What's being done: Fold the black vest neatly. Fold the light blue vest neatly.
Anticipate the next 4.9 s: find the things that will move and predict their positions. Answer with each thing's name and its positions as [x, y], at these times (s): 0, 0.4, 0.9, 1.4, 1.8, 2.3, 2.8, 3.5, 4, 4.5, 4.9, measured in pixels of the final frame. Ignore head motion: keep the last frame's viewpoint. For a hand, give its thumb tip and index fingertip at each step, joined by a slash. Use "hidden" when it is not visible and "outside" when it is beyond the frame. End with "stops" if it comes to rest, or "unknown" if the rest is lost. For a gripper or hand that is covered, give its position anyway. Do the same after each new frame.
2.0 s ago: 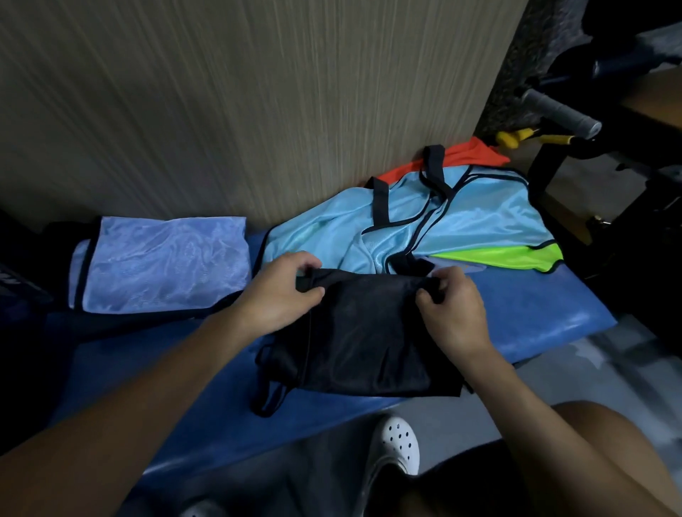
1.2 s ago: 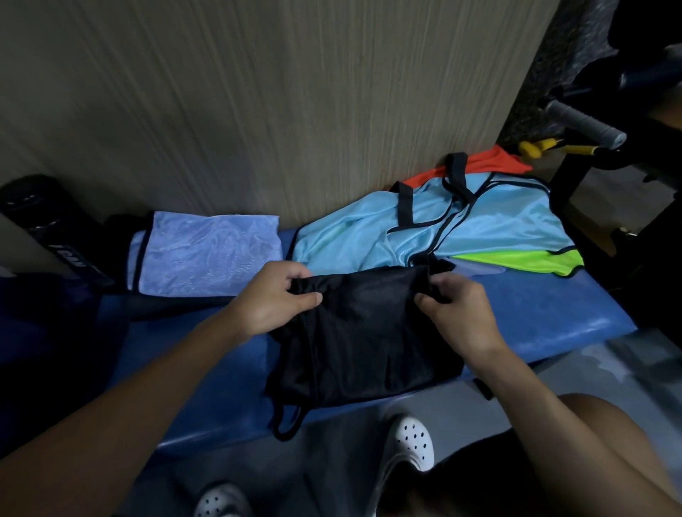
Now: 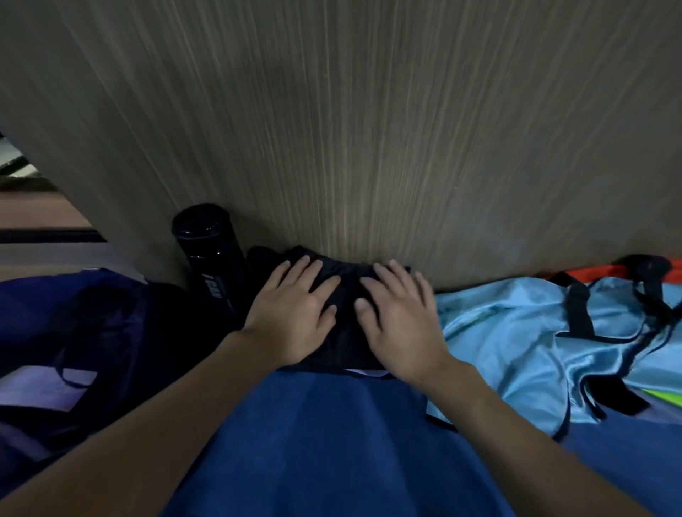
black vest: [341, 313] [336, 319] [322, 331] stops
light blue vest with black trim: [565, 341] [565, 341] [565, 341] [561, 371] [552, 381] [566, 396] [565, 414] [612, 443] [586, 428] [636, 424] [631, 455]
left hand: [336, 306]/[335, 274] [330, 310]/[324, 279] [461, 338]/[458, 322] [477, 428]/[476, 429] [551, 455]/[537, 416] [565, 344]/[573, 359] outside outside outside outside unknown
right hand: [362, 297]/[365, 273] [353, 324]/[355, 290] [501, 368]/[504, 347] [563, 430]/[555, 427] [623, 450]/[608, 422] outside outside unknown

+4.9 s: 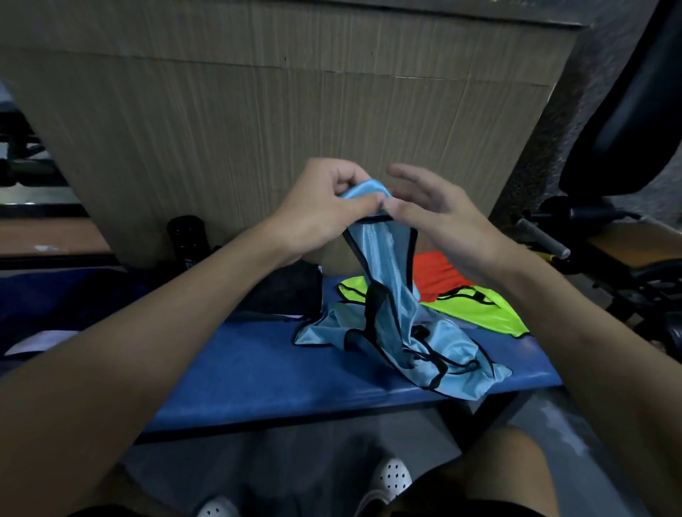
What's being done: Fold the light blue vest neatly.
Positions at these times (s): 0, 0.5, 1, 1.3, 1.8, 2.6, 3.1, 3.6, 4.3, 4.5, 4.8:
light blue vest with black trim: [394, 309] [371, 290] [390, 301] [396, 304] [374, 303] [349, 300] [374, 313] [356, 303] [363, 316] [364, 304] [360, 310]
left hand: [380, 199]/[376, 203] [351, 154]/[351, 160] [370, 281]/[367, 261] [361, 268]/[361, 270] [370, 166]/[366, 176] [299, 172]/[296, 167] [372, 241]/[374, 237] [325, 214]/[328, 209] [381, 214]/[379, 233] [378, 178]/[371, 212] [353, 199]/[338, 226]
right hand: [385, 209]/[384, 175] [367, 284]/[368, 270] [395, 216]/[392, 226] [415, 212]/[411, 226] [398, 221]/[417, 216] [379, 261]/[384, 269] [385, 233]/[391, 231] [409, 246]/[408, 251] [430, 207]/[445, 198] [416, 207]/[422, 198] [439, 223]/[442, 212]

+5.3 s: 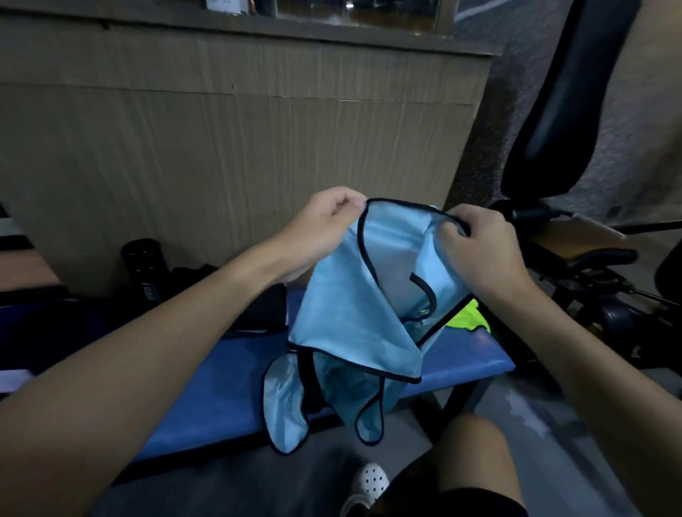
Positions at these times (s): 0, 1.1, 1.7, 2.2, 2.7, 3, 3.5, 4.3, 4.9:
light blue vest with black trim: [368, 314] [452, 343] [462, 354] [526, 365] [491, 386] [441, 370] [414, 361] [382, 367] [384, 365]
left hand: [360, 207]/[367, 213] [490, 289]/[462, 265] [506, 321]/[496, 311] [547, 258]/[534, 278] [490, 258]/[492, 263] [410, 235]/[415, 249] [385, 263]/[385, 268] [383, 234]/[361, 244] [384, 267]/[381, 258]
right hand: [449, 224]/[445, 238] [506, 245]/[531, 277] [549, 242]/[569, 270] [632, 284]/[651, 286] [514, 289]/[526, 302] [486, 247]/[489, 270] [441, 228]/[449, 255] [398, 247]/[409, 248] [391, 249]/[401, 267]

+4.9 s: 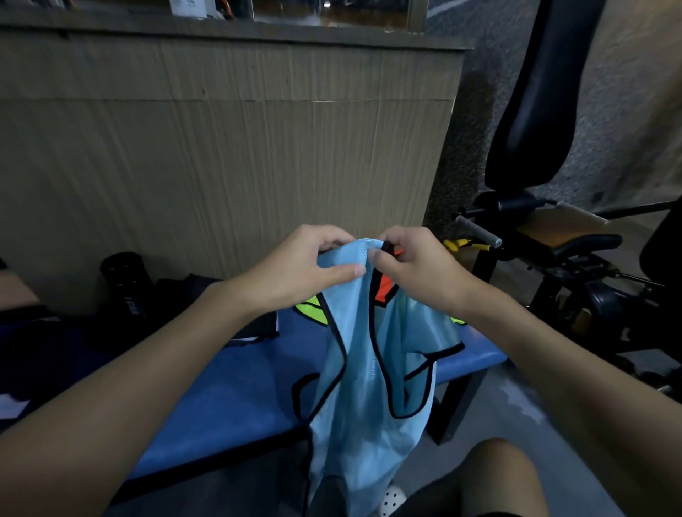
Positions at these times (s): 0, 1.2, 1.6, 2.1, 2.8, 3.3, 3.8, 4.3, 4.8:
light blue vest with black trim: [368, 368] [343, 370] [339, 363] [337, 368] [351, 374] [356, 373] [359, 369] [346, 377] [354, 360]
left hand: [363, 269]/[360, 259] [339, 244]/[341, 247] [345, 243]/[350, 245] [354, 250]/[350, 248] [357, 252]/[349, 265] [367, 268]/[365, 277] [363, 265]/[357, 270] [341, 246]/[355, 253] [353, 255]/[366, 225]
right hand: [369, 250]/[380, 267] [384, 266]/[398, 266] [361, 297]/[355, 287] [394, 252]/[401, 257] [389, 279]/[395, 282] [393, 258]/[419, 275] [406, 252]/[412, 267] [411, 261]/[391, 265] [369, 275]/[381, 278]

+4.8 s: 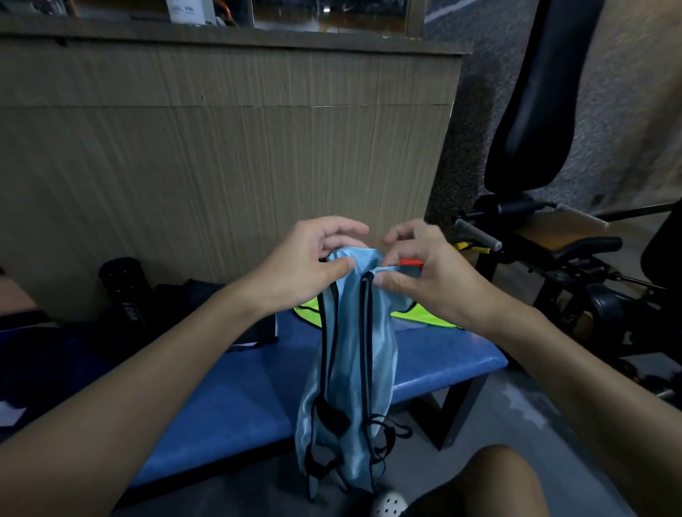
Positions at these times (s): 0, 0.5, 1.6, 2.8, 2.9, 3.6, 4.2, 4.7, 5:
light blue vest with black trim: [352, 368] [371, 372] [382, 368] [372, 367] [377, 366] [380, 365] [376, 343] [294, 312] [307, 290]
left hand: [350, 261]/[363, 231] [375, 264]/[368, 264] [333, 260]/[331, 246] [353, 273]/[354, 266] [355, 273]/[358, 266] [353, 275]/[356, 285] [323, 341]/[327, 342] [269, 247]/[270, 246] [309, 221]/[308, 221]
right hand: [366, 282]/[379, 285] [368, 267]/[383, 274] [388, 259]/[405, 245] [364, 253]/[369, 252] [360, 255]/[370, 260] [357, 251]/[379, 256] [388, 215]/[408, 232] [391, 219]/[400, 237] [417, 223]/[421, 241]

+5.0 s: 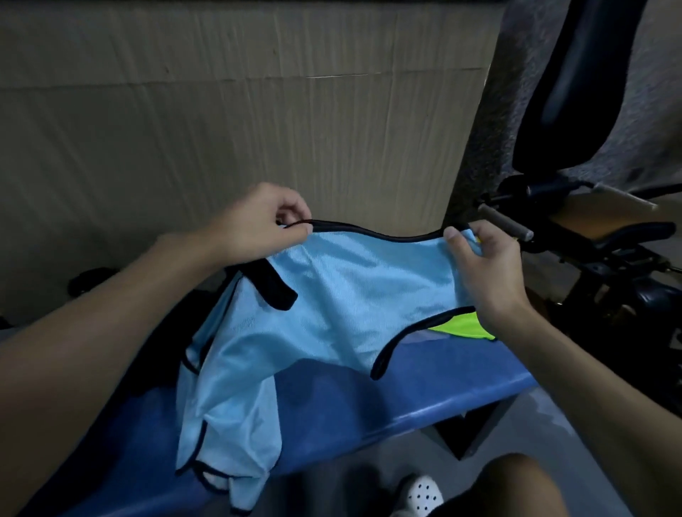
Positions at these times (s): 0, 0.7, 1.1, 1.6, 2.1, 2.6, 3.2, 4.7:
light blue vest with black trim: [309, 314] [407, 347] [396, 346] [385, 346] [357, 351] [358, 354] [363, 356] [342, 351]
left hand: [310, 227]/[309, 228] [413, 298]/[415, 288] [401, 293]/[401, 290] [251, 385]/[254, 376] [247, 384]/[245, 375] [247, 379]/[256, 370] [259, 385]/[271, 381] [265, 354]/[274, 345]
right hand: [448, 227]/[452, 249] [469, 311]/[487, 284] [458, 310]/[474, 280] [315, 370]/[306, 356] [277, 372]/[280, 380] [282, 391]/[290, 392] [299, 390]/[295, 385] [276, 369]/[274, 365]

